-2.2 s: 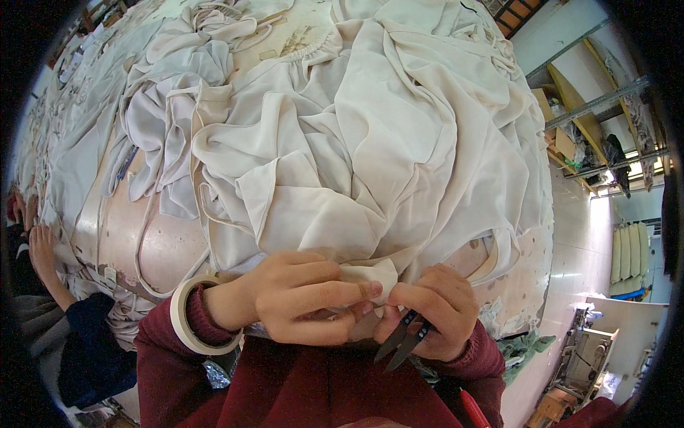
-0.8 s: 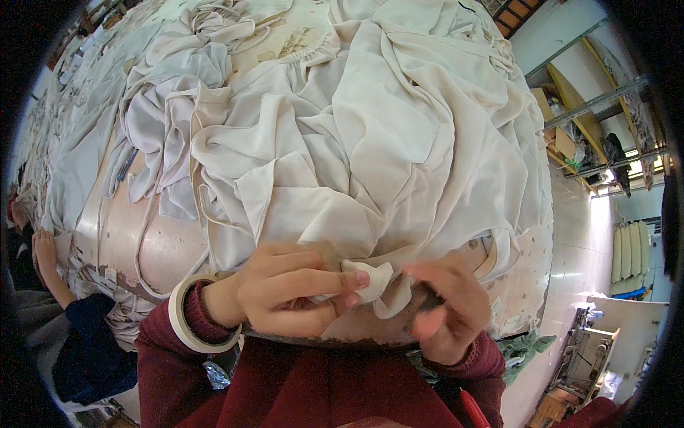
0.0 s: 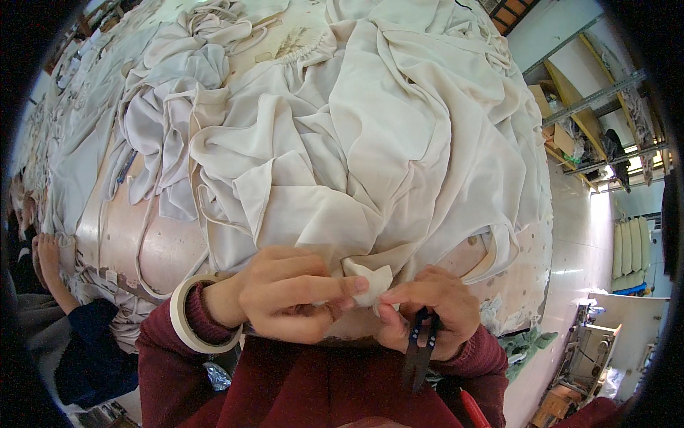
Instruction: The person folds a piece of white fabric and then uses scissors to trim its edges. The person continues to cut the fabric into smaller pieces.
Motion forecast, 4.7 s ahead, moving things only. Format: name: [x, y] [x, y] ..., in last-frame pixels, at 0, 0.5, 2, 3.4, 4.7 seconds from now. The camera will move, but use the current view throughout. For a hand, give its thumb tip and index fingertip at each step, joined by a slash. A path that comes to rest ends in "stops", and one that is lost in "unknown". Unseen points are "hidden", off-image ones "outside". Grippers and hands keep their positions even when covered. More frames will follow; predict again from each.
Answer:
black thread snips: [421, 345] [394, 337] [462, 298] [423, 316] [412, 266]
left hand: [343, 297]/[306, 310] [338, 297]/[308, 305] [344, 254]/[341, 257] [358, 271]/[345, 263] [349, 264]/[327, 257]
right hand: [379, 308]/[382, 291] [379, 309]/[383, 283] [399, 272]/[397, 261] [380, 287]/[402, 257] [385, 279]/[392, 244]

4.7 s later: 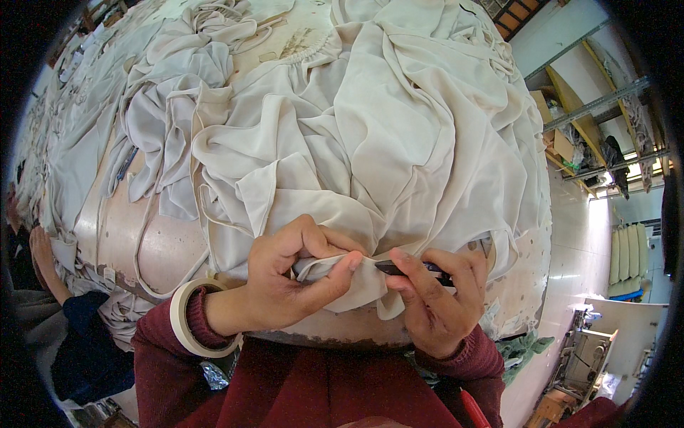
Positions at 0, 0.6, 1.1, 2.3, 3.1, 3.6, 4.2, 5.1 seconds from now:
white fabric garment: [358, 184] [358, 184] [358, 184] [423, 155] [373, 139] [358, 154] [352, 163] [348, 171]
black thread snips: [415, 271] [412, 271] [419, 271] [379, 250] [379, 232] [382, 262] [379, 288] [400, 304]
left hand: [352, 268]/[331, 261] [352, 269]/[333, 261] [352, 266]/[330, 259] [341, 218]/[348, 213] [333, 203]/[336, 200] [321, 238]/[328, 229] [314, 253]/[323, 241] [324, 268]/[325, 269]
right hand: [387, 284]/[396, 249] [389, 281]/[393, 250] [392, 281]/[399, 249] [365, 228]/[369, 219] [366, 198]/[374, 200] [369, 228]/[376, 219] [378, 258]/[369, 244] [362, 266]/[361, 250]

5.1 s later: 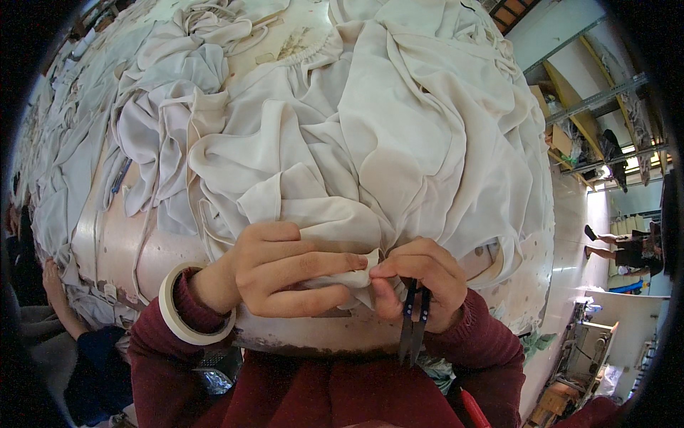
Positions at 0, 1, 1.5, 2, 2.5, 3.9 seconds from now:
black thread snips: [414, 319] [389, 327] [404, 320] [420, 307] [404, 283] [404, 282]
left hand: [336, 287]/[337, 288] [337, 289]/[345, 283] [332, 286]/[344, 274] [335, 291]/[343, 276] [333, 293]/[334, 275] [334, 293]/[336, 277]
right hand: [373, 280]/[374, 267] [369, 291]/[373, 279] [377, 282]/[381, 269] [372, 286]/[392, 255] [382, 290]/[380, 260] [386, 289]/[380, 260]

